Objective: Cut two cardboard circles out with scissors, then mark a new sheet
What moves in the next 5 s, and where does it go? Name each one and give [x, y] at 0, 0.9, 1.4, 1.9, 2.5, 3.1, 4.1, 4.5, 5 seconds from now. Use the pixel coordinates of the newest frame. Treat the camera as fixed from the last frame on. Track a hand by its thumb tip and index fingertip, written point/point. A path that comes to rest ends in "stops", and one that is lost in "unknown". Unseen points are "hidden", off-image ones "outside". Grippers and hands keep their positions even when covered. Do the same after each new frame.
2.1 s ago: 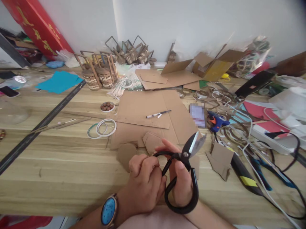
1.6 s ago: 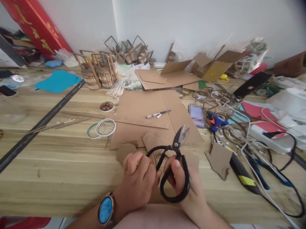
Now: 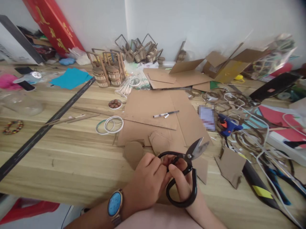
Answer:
black-handled scissors: [185, 165] [186, 160] [187, 156] [185, 154] [189, 182] [191, 187] [190, 186] [191, 180] [187, 172]
rounded cardboard piece with drawn circle: [133, 153] [141, 152] [157, 165] [158, 172] [151, 165] [158, 178] [162, 184] [163, 175] [160, 160]
left hand: [170, 173]/[168, 177] [136, 150]/[135, 143] [153, 152]/[155, 152] [159, 156]/[167, 154] [152, 154]/[149, 153] [162, 166]/[159, 170] [168, 173]/[167, 178] [161, 158]/[159, 156] unknown
right hand: [168, 162]/[166, 162] [171, 155]/[183, 153] [171, 154]/[177, 140] [170, 151]/[175, 141] [184, 190]/[181, 188] [184, 193]/[175, 189] [195, 193]/[177, 192] [192, 178]/[182, 186] [186, 164]/[178, 177]

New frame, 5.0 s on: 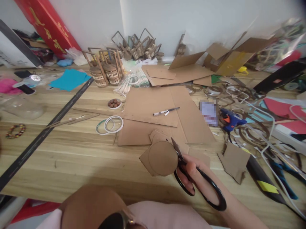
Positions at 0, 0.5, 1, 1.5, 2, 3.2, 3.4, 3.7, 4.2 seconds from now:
black-handled scissors: [188, 170] [195, 176] [190, 177] [191, 180] [194, 186] stops
rounded cardboard piece with drawn circle: [160, 158] [161, 162] [162, 167] [164, 171] [166, 178] [165, 179] [165, 180] stops
right hand: [187, 162]/[179, 175] [188, 167]/[179, 177] [193, 183]/[182, 186] [195, 188]/[183, 188] [197, 194]/[188, 193] [196, 195]/[181, 190] [196, 196]/[180, 189] [199, 197]/[181, 190] [194, 193]/[182, 194]

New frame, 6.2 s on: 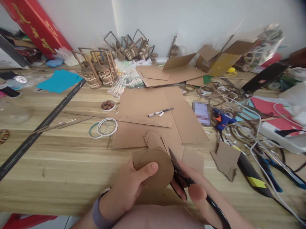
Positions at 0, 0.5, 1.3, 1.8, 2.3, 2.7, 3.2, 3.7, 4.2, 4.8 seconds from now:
rounded cardboard piece with drawn circle: [156, 168] [156, 171] [157, 175] [157, 176] [157, 176] [157, 177] [159, 179] [160, 181] stops
left hand: [160, 162]/[162, 158] [160, 165]/[162, 160] [161, 169]/[162, 161] [160, 169]/[160, 160] [162, 170]/[162, 157] [160, 166]/[160, 158] [162, 169]/[161, 159] [162, 171]/[161, 159] [164, 172]/[164, 165] [164, 172]/[163, 162]

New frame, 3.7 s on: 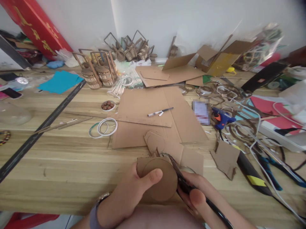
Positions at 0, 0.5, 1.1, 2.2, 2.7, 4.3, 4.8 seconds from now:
black-handled scissors: [187, 187] [188, 189] [188, 189] [190, 190] [189, 183] [194, 173] [187, 185]
rounded cardboard piece with drawn circle: [159, 179] [160, 180] [160, 181] [161, 183] [158, 170] [147, 161] [148, 162]
left hand: [161, 169]/[160, 158] [163, 170]/[163, 164] [163, 171]/[162, 160] [165, 173]/[164, 164] [161, 164]/[168, 157] [151, 154]/[152, 146] [151, 152]/[153, 150]

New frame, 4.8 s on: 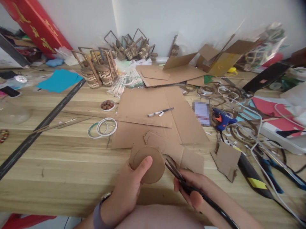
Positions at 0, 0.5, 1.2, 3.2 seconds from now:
rounded cardboard piece with drawn circle: [148, 164] [155, 171] [155, 173] [156, 175]
left hand: [150, 154]/[153, 151] [161, 163]/[160, 160] [161, 163]/[162, 164] [162, 168]/[161, 161]
right hand: [189, 191]/[176, 194] [191, 192]/[172, 188] [190, 187]/[172, 194] [186, 191]/[181, 202]

